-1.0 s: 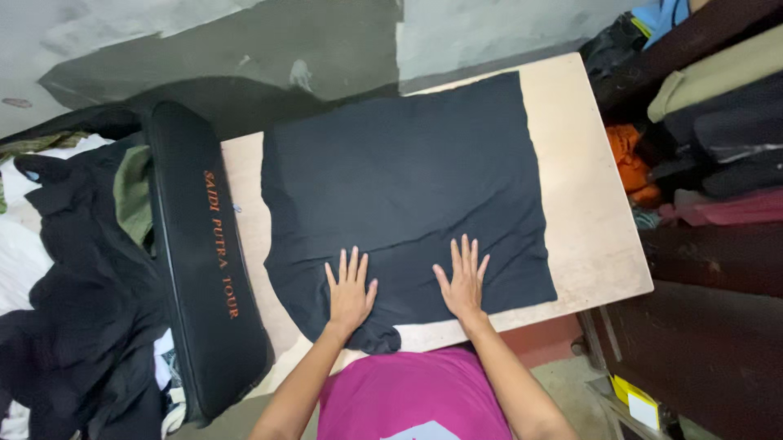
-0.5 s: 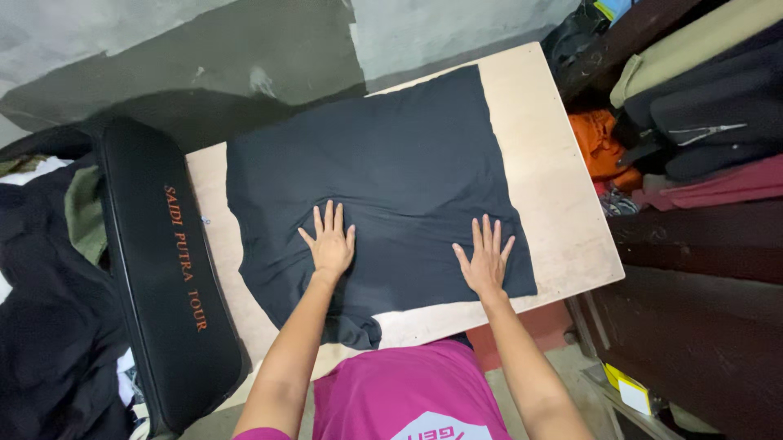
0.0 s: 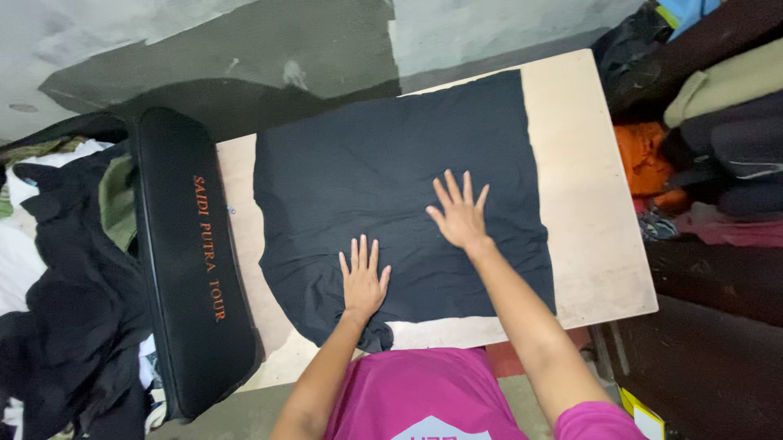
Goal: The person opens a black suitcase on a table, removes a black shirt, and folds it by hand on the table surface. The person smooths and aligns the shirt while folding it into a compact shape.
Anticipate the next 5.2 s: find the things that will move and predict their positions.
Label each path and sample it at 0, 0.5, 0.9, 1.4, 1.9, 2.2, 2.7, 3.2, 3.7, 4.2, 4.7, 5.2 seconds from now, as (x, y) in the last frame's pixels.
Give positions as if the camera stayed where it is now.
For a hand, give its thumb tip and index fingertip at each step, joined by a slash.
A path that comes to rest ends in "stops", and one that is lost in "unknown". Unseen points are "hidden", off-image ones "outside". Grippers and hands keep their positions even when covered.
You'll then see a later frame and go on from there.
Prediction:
black shirt: (401, 210) (399, 206) (398, 202) (395, 206) (398, 205) (408, 209) (408, 210) (419, 201) (422, 196) (420, 193) (404, 193) (401, 200)
left hand: (389, 269)/(374, 241) (369, 236)/(353, 214) (358, 220)/(340, 195) (371, 278)/(354, 252) (379, 252)/(367, 227) (400, 238)/(386, 213) (492, 211)/(486, 182) (517, 189)/(510, 160) (516, 176)/(509, 145) (483, 204)/(477, 178) (450, 194)/(441, 168) (393, 200)/(377, 179)
right hand: (429, 209)/(438, 181) (425, 224)/(433, 197) (477, 220)/(493, 194) (425, 275)/(439, 245) (480, 272)/(496, 245) (516, 270)/(531, 251) (510, 283)/(540, 268) (501, 278)/(523, 256) (500, 284)/(523, 262) (503, 251)/(520, 228) (484, 243)/(500, 216) (448, 232)/(465, 202)

